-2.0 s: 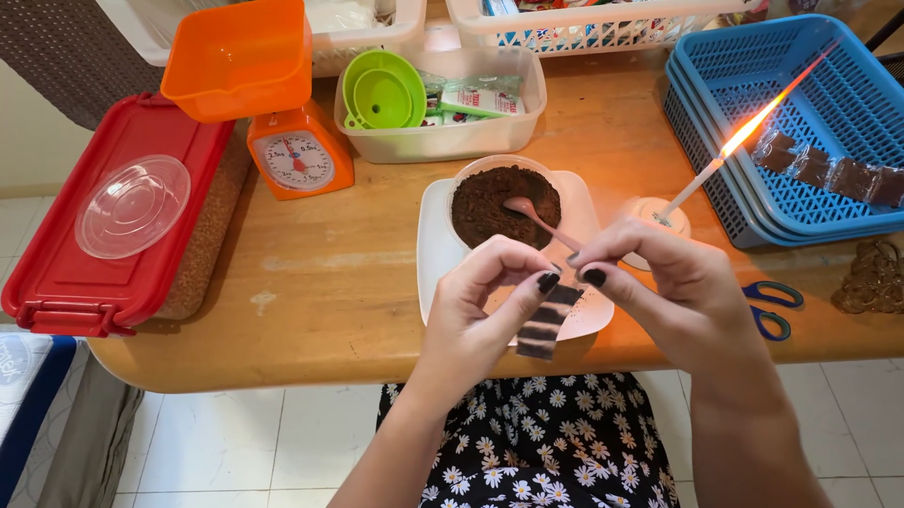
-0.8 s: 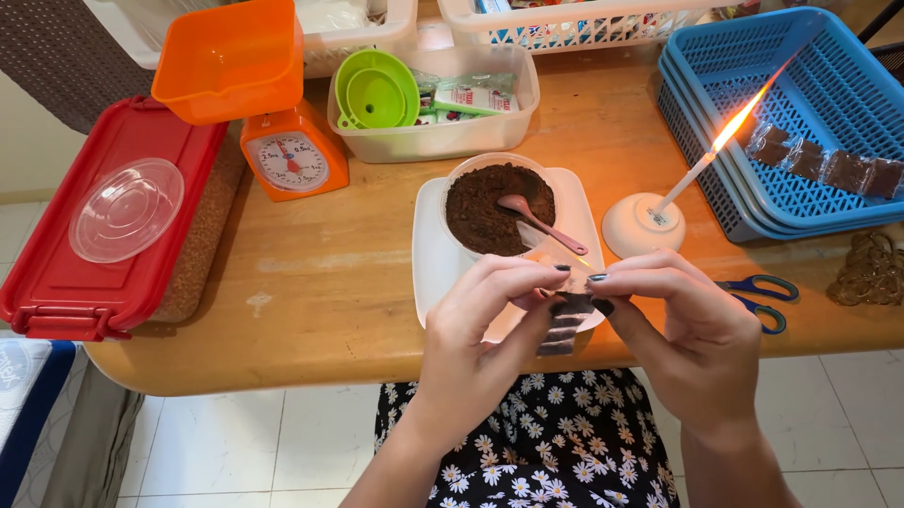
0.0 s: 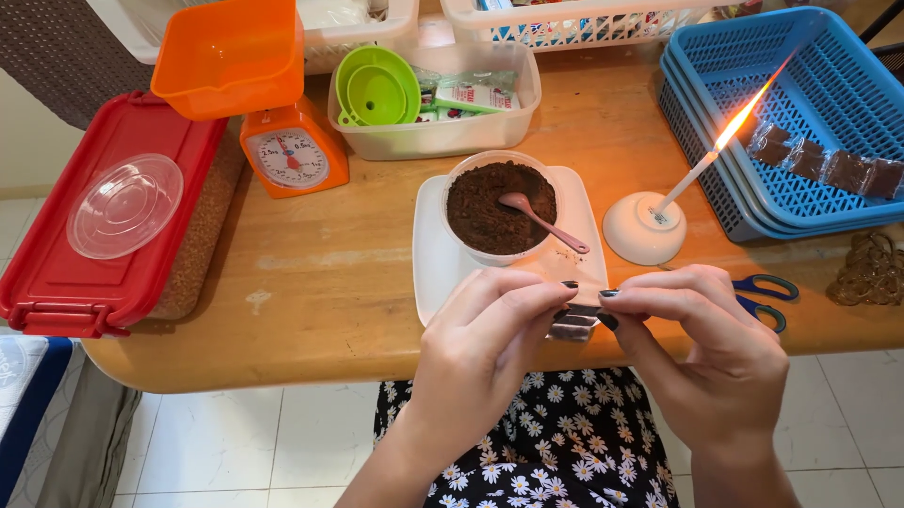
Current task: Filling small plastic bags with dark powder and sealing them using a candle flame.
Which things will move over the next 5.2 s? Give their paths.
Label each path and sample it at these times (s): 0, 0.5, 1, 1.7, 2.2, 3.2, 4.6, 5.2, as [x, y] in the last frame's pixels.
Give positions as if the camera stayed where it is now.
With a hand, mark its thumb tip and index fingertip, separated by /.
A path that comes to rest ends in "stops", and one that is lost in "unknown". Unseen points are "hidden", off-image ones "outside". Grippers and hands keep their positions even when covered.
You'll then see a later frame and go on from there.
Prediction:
clear plastic sachet strip with dark powder: [576, 313] [579, 308] [575, 316] [584, 335] [588, 330] [576, 326] [576, 334] [588, 339]
left hand: [551, 309]/[567, 288] [554, 310]/[564, 299] [556, 315]/[563, 304] [556, 318]/[570, 308] [558, 318]/[570, 307] [550, 301]/[553, 305] [556, 329]/[559, 325] [561, 334]/[565, 332]
right hand: [612, 305]/[612, 304] [610, 316]/[612, 294] [615, 317]/[606, 318] [637, 320]/[606, 296] [618, 303]/[605, 299] [621, 298]/[602, 289] [603, 325]/[608, 332] [625, 323]/[625, 334]

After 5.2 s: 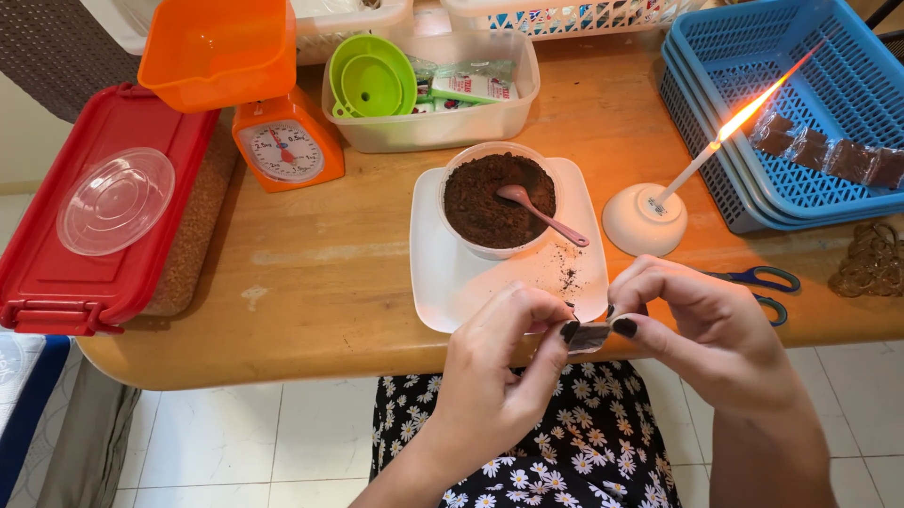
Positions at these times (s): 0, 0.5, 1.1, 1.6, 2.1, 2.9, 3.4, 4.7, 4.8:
clear plastic sachet strip with dark powder: [589, 336] [588, 330] [601, 338] [635, 295] [702, 239] [705, 194] [704, 189] [739, 188] [744, 189]
left hand: [561, 332]/[566, 329] [563, 322]/[569, 321] [572, 322]/[581, 322] [612, 263]/[625, 260] [679, 226]/[688, 220] [687, 186]/[685, 193] [682, 179]/[681, 187] [722, 168]/[719, 179] [728, 170]/[725, 179]
right hand: [627, 319]/[626, 331] [624, 319]/[617, 319] [659, 313]/[635, 314] [663, 297]/[655, 280] [725, 241]/[719, 222] [729, 195]/[738, 190] [727, 189]/[734, 185] [762, 190]/[772, 188] [769, 190]/[777, 190]

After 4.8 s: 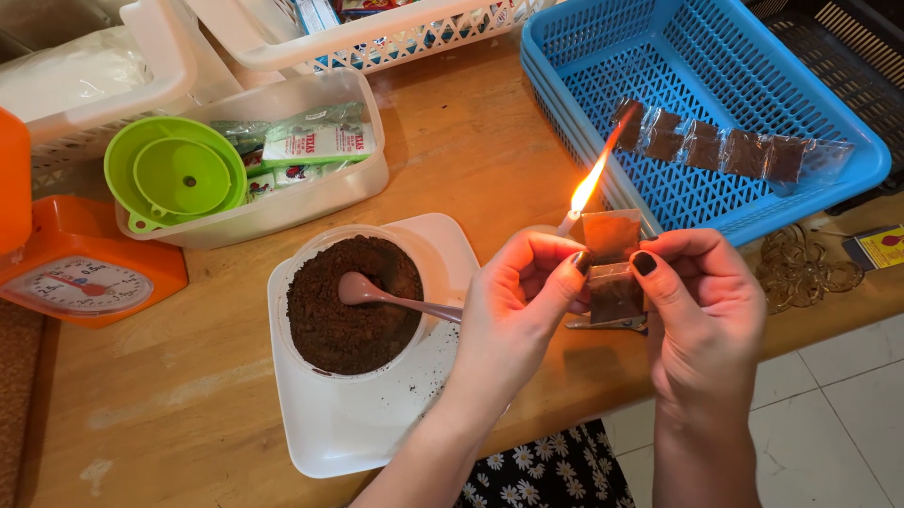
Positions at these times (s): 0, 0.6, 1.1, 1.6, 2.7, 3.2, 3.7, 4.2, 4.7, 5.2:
clear plastic sachet strip with dark powder: [613, 268] [596, 335] [559, 455] outside outside outside outside outside [538, 425] [562, 350]
left hand: [582, 262]/[586, 266] [577, 350]/[576, 335] [526, 480]/[531, 460] outside outside outside outside outside [504, 431]/[511, 423] [529, 335]/[540, 327]
right hand: [645, 257]/[654, 253] [630, 358]/[647, 347] [600, 468]/[576, 401] outside/[569, 503] outside outside outside outside [570, 423]/[560, 378] [594, 349]/[594, 335]

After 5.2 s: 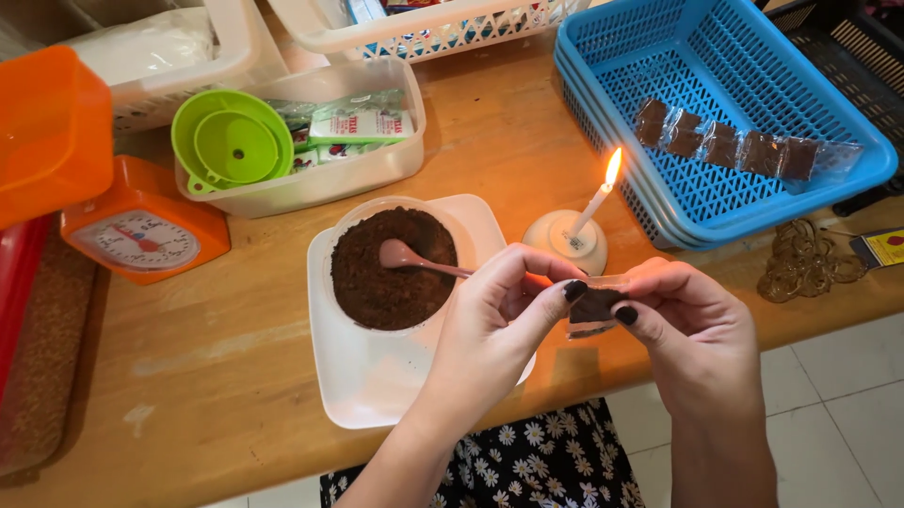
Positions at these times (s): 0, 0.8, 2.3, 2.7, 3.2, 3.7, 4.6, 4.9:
clear plastic sachet strip with dark powder: [596, 306] [604, 266] [604, 246] [618, 245] [639, 247] [616, 243] [618, 241] [595, 240]
left hand: [569, 288]/[578, 283] [584, 268]/[587, 260] [587, 237]/[592, 232] [601, 234]/[605, 230] [622, 236]/[625, 231] [598, 234]/[602, 231] [601, 235]/[605, 230] [577, 235]/[583, 228]
right hand: [624, 308]/[624, 296] [634, 260]/[654, 246] [628, 231]/[636, 222] [646, 232]/[655, 222] [670, 233]/[683, 222] [642, 233]/[654, 222] [645, 231]/[655, 220] [619, 229]/[627, 219]

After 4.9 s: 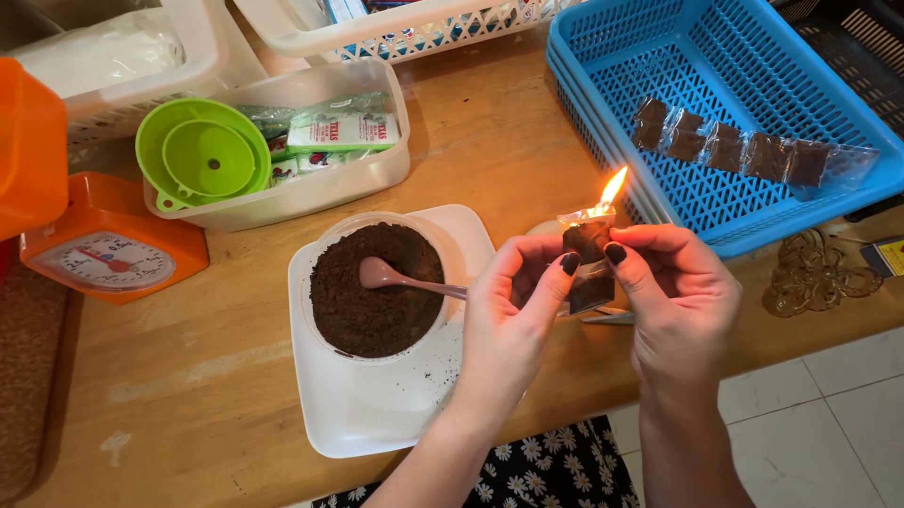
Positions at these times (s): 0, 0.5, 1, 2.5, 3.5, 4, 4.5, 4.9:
clear plastic sachet strip with dark powder: [589, 262] [624, 262] [603, 297] outside [288, 382] [316, 410] [331, 434] [315, 448]
left hand: [569, 260]/[576, 251] [605, 259]/[609, 254] [578, 315]/[585, 300] outside/[474, 496] [243, 388]/[285, 343] [298, 427]/[327, 392] [336, 451]/[335, 389] [294, 428]/[312, 412]
right hand: [615, 249]/[624, 238] [654, 249]/[664, 239] [633, 303]/[660, 283] outside/[505, 429] unknown

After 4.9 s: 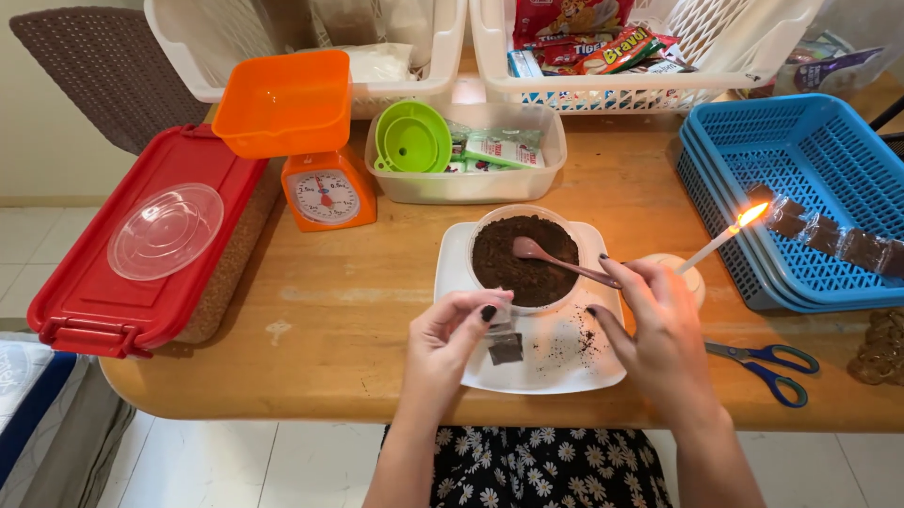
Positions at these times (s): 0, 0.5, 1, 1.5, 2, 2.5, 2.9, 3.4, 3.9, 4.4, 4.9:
clear plastic sachet strip with dark powder: [501, 330] [500, 331] [507, 322] [504, 324] [504, 323] [506, 322] [508, 317] stops
pink plastic spoon: [565, 264] [561, 259] [564, 257] [578, 260] [585, 256] [584, 258] [589, 254] [606, 249] [609, 252] [612, 253] [608, 263]
left hand: [492, 311]/[504, 305] [504, 310]/[513, 306] [508, 310]/[520, 302] [506, 310]/[516, 302] [510, 313]/[520, 304] [511, 312]/[520, 302] [512, 299]/[525, 292] [515, 293]/[525, 294] [518, 296]/[529, 295] stops
right hand: [594, 306]/[603, 265] [585, 267]/[569, 255] [593, 269]/[575, 257] [615, 264]/[601, 254] [627, 265]/[612, 254] [630, 267]/[614, 255] [645, 262]/[626, 253] [667, 254]/[646, 245] [676, 253]/[653, 245] [683, 253]/[658, 245] [681, 251]/[658, 251]

